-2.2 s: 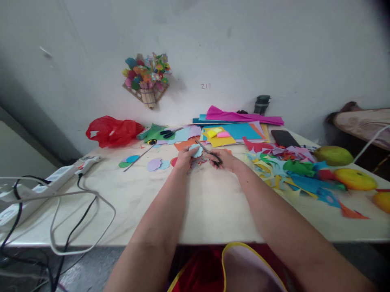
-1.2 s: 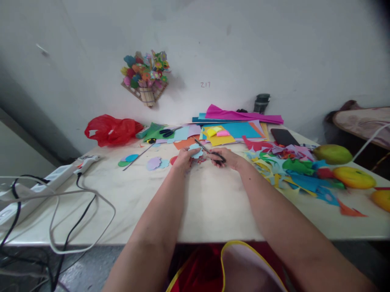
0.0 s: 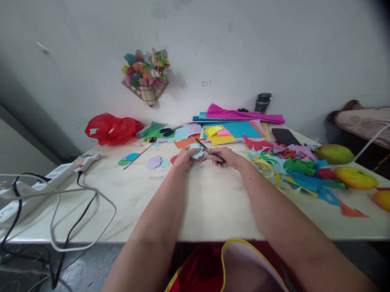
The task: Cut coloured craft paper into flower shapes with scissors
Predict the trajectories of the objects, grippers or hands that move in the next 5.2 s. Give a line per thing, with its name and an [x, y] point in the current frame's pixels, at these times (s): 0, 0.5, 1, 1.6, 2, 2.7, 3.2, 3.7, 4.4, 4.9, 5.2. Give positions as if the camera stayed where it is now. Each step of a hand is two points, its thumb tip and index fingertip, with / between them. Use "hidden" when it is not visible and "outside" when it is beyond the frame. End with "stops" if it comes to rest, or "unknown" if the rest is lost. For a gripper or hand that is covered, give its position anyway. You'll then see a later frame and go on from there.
right hand: [207, 155]/[212, 159] [208, 155]/[211, 159] [206, 156]/[210, 159] [207, 157]/[210, 158] [208, 155]/[213, 158] [209, 155]/[212, 158] [208, 154]/[212, 157] [208, 154]/[212, 157] [210, 152]/[212, 148] [208, 156]/[209, 155] [207, 157]/[209, 156]

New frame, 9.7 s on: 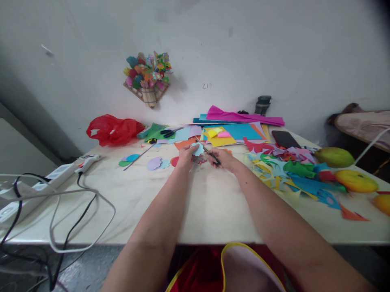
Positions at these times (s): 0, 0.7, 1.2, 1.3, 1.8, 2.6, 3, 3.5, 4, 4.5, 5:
black-handled scissors: [208, 152] [208, 152] [208, 152] [208, 152] [209, 152] [216, 145] [216, 145] [213, 148] [210, 150] stops
light blue paper flower: [198, 149] [198, 149] [198, 149] [198, 149] [199, 148] [208, 157] [205, 151] [198, 145] stops
left hand: [200, 144]/[196, 147] [200, 144]/[196, 146] [200, 143]/[196, 147] [200, 144]/[196, 147] [201, 144]/[198, 147] [214, 158]/[210, 157] [209, 153]/[206, 152] [204, 145]/[202, 145] stops
right hand: [205, 157]/[208, 158] [205, 157]/[208, 158] [205, 157]/[208, 158] [205, 157]/[208, 158] [204, 157]/[208, 156] [210, 153]/[213, 145] [208, 150]/[213, 145] [207, 153]/[211, 149] [206, 154]/[211, 157] stops

